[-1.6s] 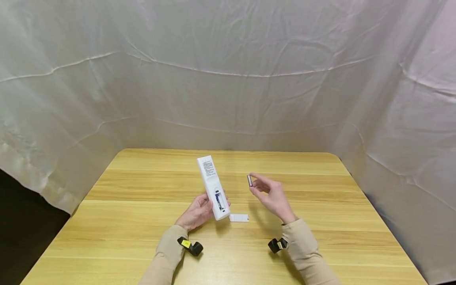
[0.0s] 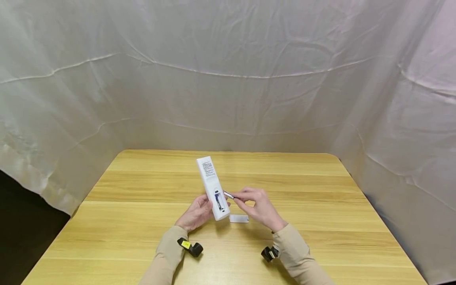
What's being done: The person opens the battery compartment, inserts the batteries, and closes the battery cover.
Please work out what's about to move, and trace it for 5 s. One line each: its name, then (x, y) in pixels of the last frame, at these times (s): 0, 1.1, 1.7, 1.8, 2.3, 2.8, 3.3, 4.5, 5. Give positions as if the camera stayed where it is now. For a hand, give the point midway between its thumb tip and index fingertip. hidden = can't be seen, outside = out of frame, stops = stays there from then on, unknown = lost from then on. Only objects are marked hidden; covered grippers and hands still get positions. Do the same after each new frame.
blue and silver battery: (229, 195) (223, 200) (221, 201) stops
right hand: (234, 199) (228, 204) (225, 207) (225, 207) (223, 208) (223, 208) (222, 206) stops

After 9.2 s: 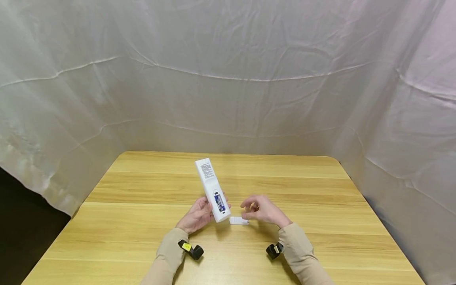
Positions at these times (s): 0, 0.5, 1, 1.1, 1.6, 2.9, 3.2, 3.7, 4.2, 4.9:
white battery cover: (239, 221) (239, 221) (239, 221) (239, 221) (238, 221) (239, 220) (239, 216) (241, 204) (244, 195) (248, 191)
right hand: (243, 213) (243, 219) (242, 221) (242, 222) (242, 224) (244, 221) (243, 218) (244, 206) (244, 200) (246, 194)

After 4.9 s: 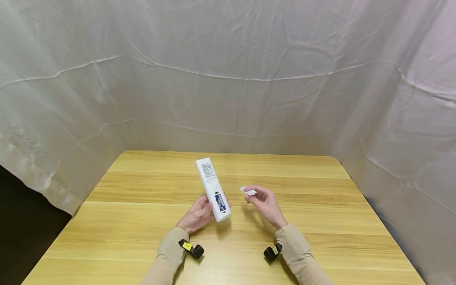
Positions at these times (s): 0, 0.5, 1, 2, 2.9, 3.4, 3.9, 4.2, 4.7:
white battery cover: (249, 191) (253, 186) (254, 185) (249, 188) (233, 194) (227, 198) (225, 200) stops
right hand: (246, 194) (251, 189) (253, 188) (249, 183) (232, 193) (227, 198) (225, 200) stops

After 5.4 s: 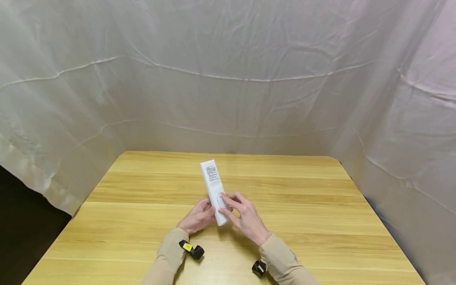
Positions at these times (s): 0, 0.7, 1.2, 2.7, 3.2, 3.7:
white remote control: (215, 193) (215, 193) (214, 191) (217, 185) (215, 181) (216, 185)
right hand: (222, 203) (222, 204) (222, 204) (239, 193) (246, 192) (250, 193)

